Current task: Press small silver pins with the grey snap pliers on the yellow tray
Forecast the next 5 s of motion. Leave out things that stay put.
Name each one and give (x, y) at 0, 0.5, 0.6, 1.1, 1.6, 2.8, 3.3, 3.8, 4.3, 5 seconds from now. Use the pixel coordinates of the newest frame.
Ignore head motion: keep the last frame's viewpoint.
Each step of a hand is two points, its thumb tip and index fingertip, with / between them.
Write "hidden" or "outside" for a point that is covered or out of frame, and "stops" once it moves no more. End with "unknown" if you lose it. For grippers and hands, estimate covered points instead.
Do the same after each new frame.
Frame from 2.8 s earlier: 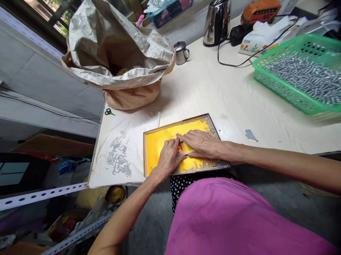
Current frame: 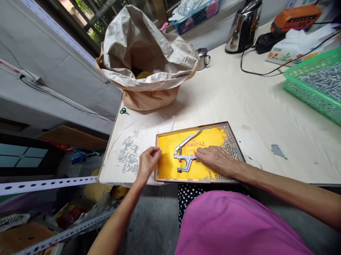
grey snap pliers: (185, 154) (186, 154) (186, 155) (185, 155) (185, 155) (197, 154) (188, 147) (186, 156) (188, 156) (190, 158)
small silver pin: (159, 149) (180, 165) (181, 165) (181, 166) (181, 167) hidden hidden hidden hidden hidden
left hand: (160, 151)/(160, 151) (183, 164)/(178, 167) (184, 164)/(179, 167) (186, 166)/(179, 169) (186, 167)/(179, 170) (198, 158)/(196, 149) (197, 161)/(199, 157) (185, 161)/(183, 162) (171, 165)/(171, 169) (131, 148)/(134, 150)
right hand: (200, 157)/(200, 160) (200, 157)/(199, 160) (200, 157)/(200, 160) (200, 158)/(200, 160) (199, 163)/(190, 141) (200, 153)/(201, 150) (199, 154)/(199, 144) (199, 148)/(201, 147) (204, 157)/(207, 158) (205, 159)/(206, 160)

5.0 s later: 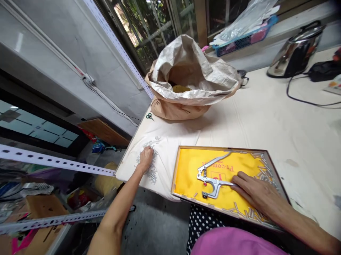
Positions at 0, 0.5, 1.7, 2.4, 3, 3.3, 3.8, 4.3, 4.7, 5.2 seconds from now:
grey snap pliers: (213, 179) (212, 175) (213, 175) (217, 177) (225, 178) (212, 175) (210, 175) (216, 171) stops
small silver pin: hidden (189, 169) (205, 187) hidden hidden hidden hidden hidden hidden hidden
left hand: (151, 152)/(153, 154) (189, 170)/(188, 169) (208, 187)/(204, 190) (221, 188)/(218, 170) (227, 182)/(226, 174) (203, 174)/(198, 177) (205, 186)/(197, 190) (179, 173)/(180, 176) (154, 153)/(157, 154) (155, 154)/(157, 156)
right hand: (232, 185)/(233, 187) (230, 183)/(233, 183) (230, 189)/(227, 173) (225, 183)/(226, 169) (231, 179)/(231, 176) (229, 192)/(228, 182) (228, 180)/(228, 184) (233, 180)/(231, 181) (231, 179)/(230, 180) (229, 177)/(230, 180)

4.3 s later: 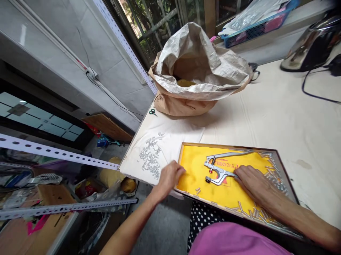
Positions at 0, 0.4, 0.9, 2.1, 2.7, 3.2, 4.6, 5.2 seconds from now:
grey snap pliers: (220, 169) (218, 168) (218, 168) (216, 167) (217, 169) (216, 169) (214, 171) (213, 177)
left hand: (182, 169)/(182, 172) (157, 148)/(160, 150) (158, 150)/(160, 151) (211, 175)/(205, 177) (216, 180)/(206, 183) (212, 179)/(203, 183) (236, 194)/(235, 195) (205, 182)/(201, 186)
right hand: (238, 178)/(235, 180) (235, 177)/(234, 179) (233, 175)/(234, 178) (235, 174)/(234, 179) (229, 182)/(227, 158) (227, 178)/(227, 160) (234, 159)/(236, 161) (229, 191)/(231, 189)

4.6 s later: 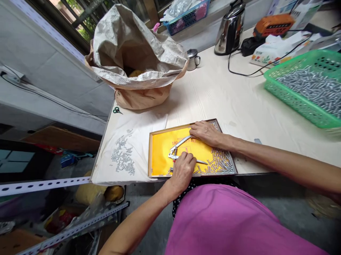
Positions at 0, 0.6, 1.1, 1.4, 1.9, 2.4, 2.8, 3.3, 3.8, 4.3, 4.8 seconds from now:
grey snap pliers: (178, 151) (179, 156) (184, 155) (184, 155) (184, 153) (183, 152) (184, 152) (183, 152) (183, 152) (183, 154) (192, 150)
small silver pin: hidden hidden hidden hidden (161, 153) (178, 162) (179, 163) (178, 163) (179, 163) hidden hidden
left hand: (195, 163)/(196, 164) (174, 163)/(171, 167) (144, 156)/(147, 158) (130, 150)/(132, 153) (160, 152)/(160, 155) (180, 161)/(177, 165) (182, 161)/(177, 165) (182, 162)/(176, 167) (182, 162)/(176, 169) (181, 159)/(178, 154) (193, 155)/(192, 146)
right hand: (191, 136)/(193, 137) (191, 162)/(193, 160) (195, 157)/(199, 158) (194, 156)/(199, 158) (196, 154)/(198, 158) (195, 155)/(197, 157) (195, 154)/(196, 157) (195, 155)/(196, 156) (193, 155)/(186, 137) (192, 155)/(190, 143) (198, 152)/(198, 147)

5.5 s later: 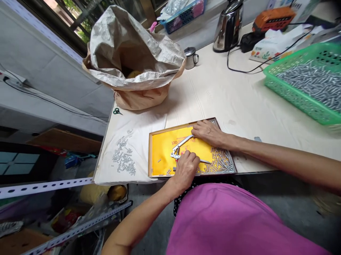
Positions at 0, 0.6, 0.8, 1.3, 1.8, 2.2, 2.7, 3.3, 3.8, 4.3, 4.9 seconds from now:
small silver pin: hidden hidden hidden hidden hidden hidden (155, 152) (176, 155) (175, 156) (175, 157) hidden
left hand: (199, 162)/(198, 163) (164, 160)/(165, 163) (169, 161)/(169, 165) (141, 153)/(144, 154) (128, 153)/(131, 156) (129, 154)/(130, 157) (154, 153)/(154, 153) (179, 154)/(175, 156) (180, 155)/(174, 159) (178, 156)/(174, 160) (182, 153)/(178, 145)
right hand: (193, 136)/(195, 137) (194, 158)/(197, 159) (195, 151)/(199, 153) (196, 151)/(201, 153) (194, 153)/(199, 155) (194, 153)/(198, 154) (194, 150)/(196, 151) (195, 149)/(194, 152) (195, 150)/(193, 152) (191, 153)/(186, 136) (190, 151)/(184, 140)

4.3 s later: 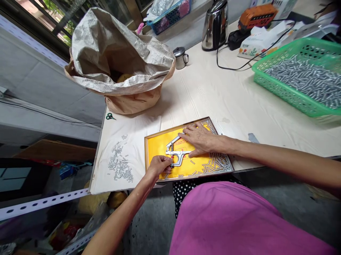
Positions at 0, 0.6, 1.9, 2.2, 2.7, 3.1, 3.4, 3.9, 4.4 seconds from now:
left hand: (175, 159)/(171, 163) (179, 156)/(174, 148) (195, 163)/(196, 160) (174, 160)/(172, 161) (166, 168)/(165, 170) (124, 159)/(128, 162) (126, 159)/(129, 161) (168, 161)/(168, 163) (172, 162)/(170, 167)
right hand: (188, 155)/(182, 138) (186, 153)/(180, 143) (186, 134)/(188, 135) (186, 154)/(189, 152) (188, 156)/(192, 156) (187, 156)/(191, 156) (187, 156)/(190, 155) (187, 154)/(188, 157) (189, 153)/(189, 157)

